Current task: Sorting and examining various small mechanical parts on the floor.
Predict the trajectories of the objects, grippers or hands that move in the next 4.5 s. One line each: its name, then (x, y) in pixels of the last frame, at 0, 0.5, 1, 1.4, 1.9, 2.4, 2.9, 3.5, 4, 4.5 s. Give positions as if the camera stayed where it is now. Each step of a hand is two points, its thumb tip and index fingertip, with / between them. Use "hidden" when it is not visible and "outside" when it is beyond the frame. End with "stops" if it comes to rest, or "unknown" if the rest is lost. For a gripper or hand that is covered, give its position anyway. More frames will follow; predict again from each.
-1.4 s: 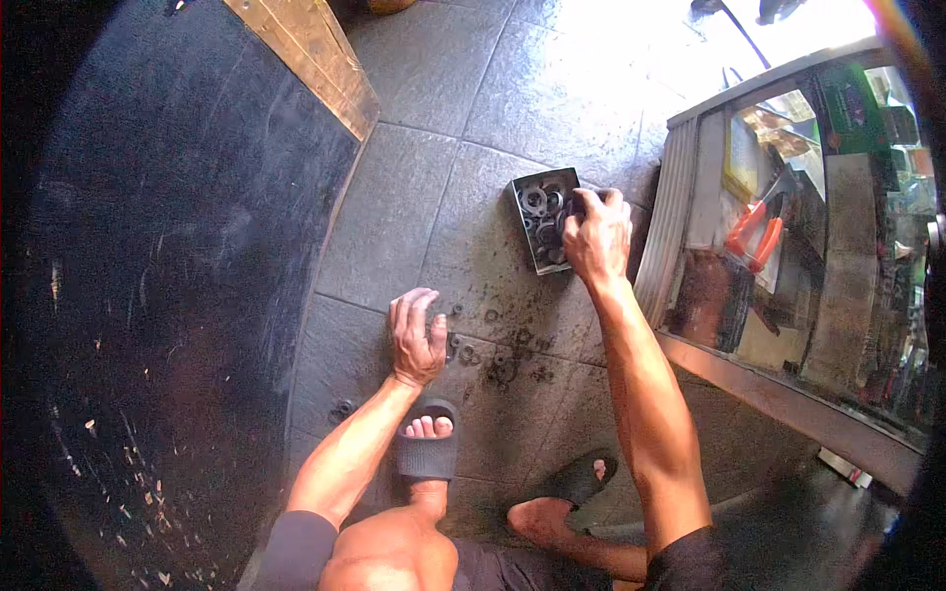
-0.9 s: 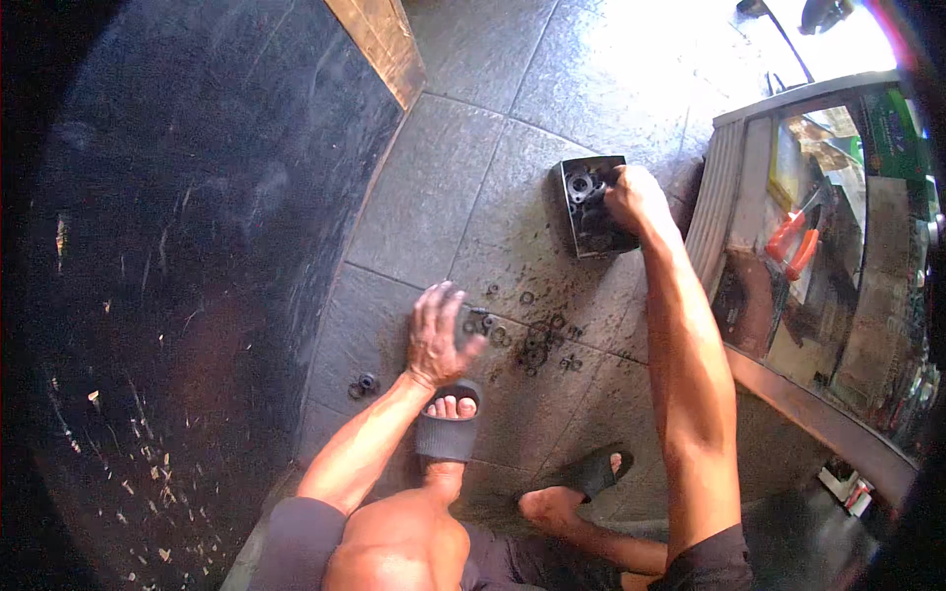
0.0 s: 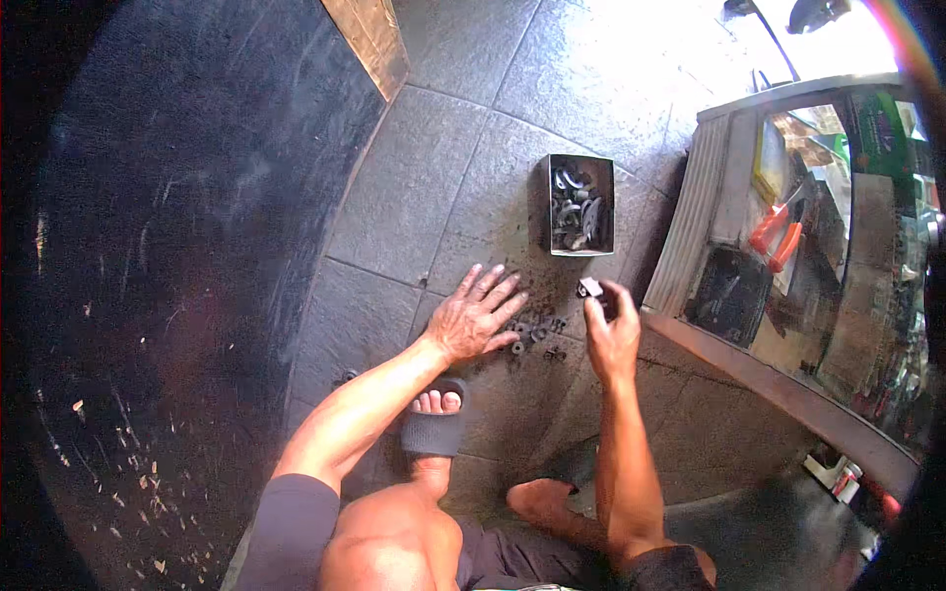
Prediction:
triangular metal plate: (590, 288) (600, 309) (600, 309) (600, 309) (600, 309) (600, 309) (600, 309) (600, 309) (600, 309) hidden
handful of metal washers and rings: (529, 332) (520, 335) (489, 306) (513, 295) (578, 193) (584, 211) stops
dark ring washer: (521, 293) (521, 293) (521, 293) (521, 293) (521, 293) (521, 293) (521, 293) (526, 298) (561, 257) hidden
left hand: (516, 338)/(525, 295) (501, 339)/(489, 289) (478, 309)/(470, 285) (457, 313)/(459, 295) (471, 360)/(471, 346) (495, 328)/(494, 313) (505, 312)/(504, 296) (513, 305)/(520, 284) (548, 263)/(553, 250) (556, 211)/(533, 184)
right hand: (595, 295)/(608, 279) (496, 374)/(531, 314) (489, 317)/(490, 294) (507, 300)/(510, 286) (563, 188)/(572, 176) (530, 336)/(551, 305) (531, 329)/(548, 316) (536, 335)/(544, 314) (539, 329)/(537, 322) (587, 228)/(602, 211)

